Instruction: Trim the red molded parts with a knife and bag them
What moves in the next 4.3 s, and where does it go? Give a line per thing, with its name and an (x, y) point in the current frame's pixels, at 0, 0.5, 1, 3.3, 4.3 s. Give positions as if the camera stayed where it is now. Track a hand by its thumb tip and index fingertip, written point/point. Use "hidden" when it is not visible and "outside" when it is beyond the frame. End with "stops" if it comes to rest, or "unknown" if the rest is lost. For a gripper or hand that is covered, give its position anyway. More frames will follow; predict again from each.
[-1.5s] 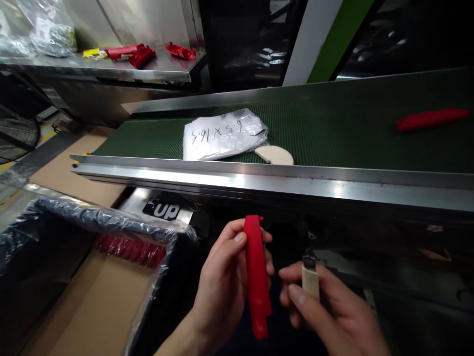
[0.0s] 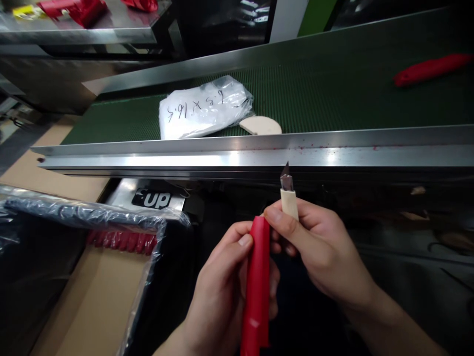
cream utility knife: (290, 205) (297, 215) (292, 224) hidden hidden
red molded plastic part: (257, 285) (263, 287) (264, 291) outside (96, 4)
left hand: (250, 233)/(269, 236) (253, 243)/(268, 244) (258, 246)/(263, 244) outside unknown
right hand: (269, 212)/(272, 235) (277, 224)/(272, 240) (270, 244)/(268, 236) unknown

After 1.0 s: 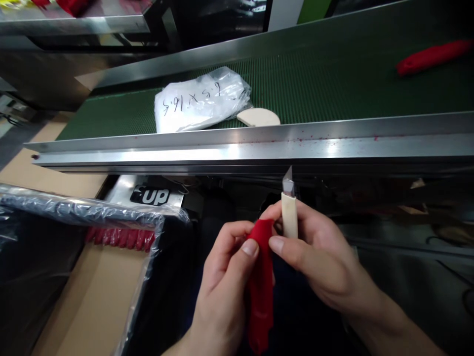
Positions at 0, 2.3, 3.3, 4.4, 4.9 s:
red molded plastic part: (261, 283) outside outside stops
left hand: (255, 238)/(261, 236) outside unknown

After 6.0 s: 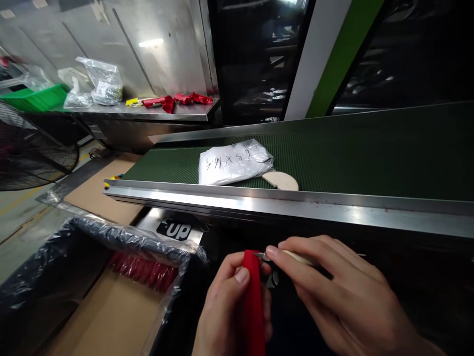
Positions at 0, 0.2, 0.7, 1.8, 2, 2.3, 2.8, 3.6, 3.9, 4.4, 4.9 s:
cream utility knife: (298, 258) (297, 258) (297, 259) (304, 337) (314, 307) (319, 265) (312, 269) (375, 279) (339, 273) (365, 233) (379, 233)
red molded plastic part: (253, 305) (252, 306) (252, 305) (243, 282) (243, 283) (256, 319) (259, 310) (242, 355) (253, 342) (308, 271) (335, 282)
left hand: (247, 265)/(262, 270) (246, 267)/(263, 272) (246, 266)/(263, 271) (238, 238)/(251, 241) (238, 237)/(251, 241) (280, 295)/(267, 273) (288, 298)/(268, 277) (262, 320)/(265, 324) (272, 306)/(275, 300) (321, 247)/(323, 249) (328, 254)/(350, 255)
right hand: (302, 274)/(269, 254) (304, 271)/(271, 255) (301, 273)/(271, 254) (308, 354)/(275, 341) (326, 321)/(289, 307) (319, 280)/(286, 261) (318, 283)/(281, 264) (389, 301)/(365, 272) (360, 297)/(330, 269) (374, 254)/(338, 232) (381, 246)/(354, 224)

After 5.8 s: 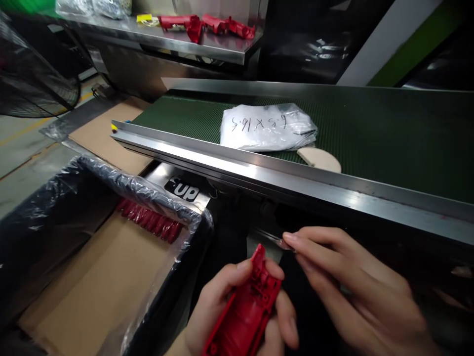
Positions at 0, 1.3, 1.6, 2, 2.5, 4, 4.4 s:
cream utility knife: (292, 248) (372, 234) (351, 240) (376, 266) (370, 254) (407, 153) (407, 153)
red molded plastic part: (246, 311) (313, 325) (279, 301) (290, 298) (287, 277) (269, 247) (267, 249)
left hand: (247, 258)/(285, 278) (310, 289)/(345, 348) (284, 252)/(327, 279) (286, 247)/(333, 321) (279, 228)/(309, 235) (266, 207)/(285, 206) (274, 215)/(286, 218)
right hand: (309, 264)/(285, 240) (368, 254)/(349, 238) (364, 259)/(347, 238) (324, 254)/(314, 244) (341, 248)/(340, 232) (359, 176)/(349, 159) (281, 199)/(283, 215)

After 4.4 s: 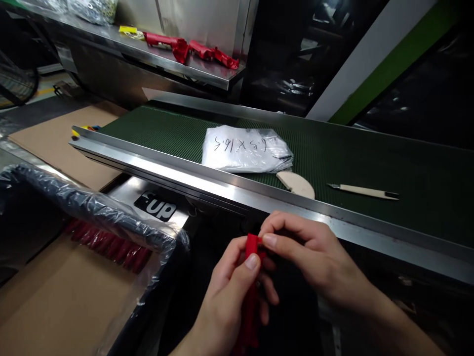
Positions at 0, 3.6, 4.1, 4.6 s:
red molded plastic part: (250, 292) hidden hidden (212, 254)
right hand: (265, 234)/(267, 252) (278, 145)/(270, 152) (274, 153)/(272, 144) (289, 156)/(285, 156)

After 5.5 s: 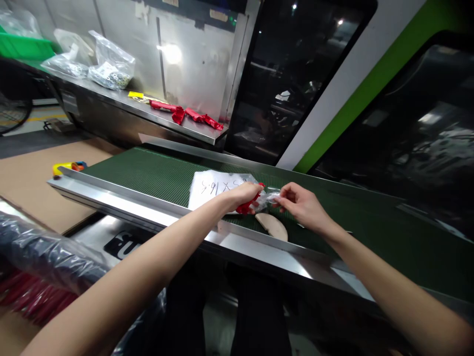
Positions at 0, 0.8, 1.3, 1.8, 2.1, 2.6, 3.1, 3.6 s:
red molded plastic part: (249, 204) (235, 334) (239, 355) (233, 324) (233, 323) outside (233, 333) (289, 311)
small clear plastic bag: (267, 200) (281, 340) outside (265, 337) (261, 336) (270, 311) (260, 329) (245, 324)
left hand: (269, 185)/(265, 195) (266, 292)/(248, 280) (265, 317)/(244, 312) (261, 332)/(242, 301) (255, 327)/(241, 301) (260, 338)/(238, 314) (247, 325)/(240, 299) (231, 319)/(228, 310)
right hand: (275, 197)/(281, 200) (286, 326)/(277, 290) (279, 336)/(280, 317) (273, 351)/(265, 309) (275, 349)/(270, 350) (262, 350)/(253, 355) (276, 345)/(269, 333) (323, 355)/(319, 338)

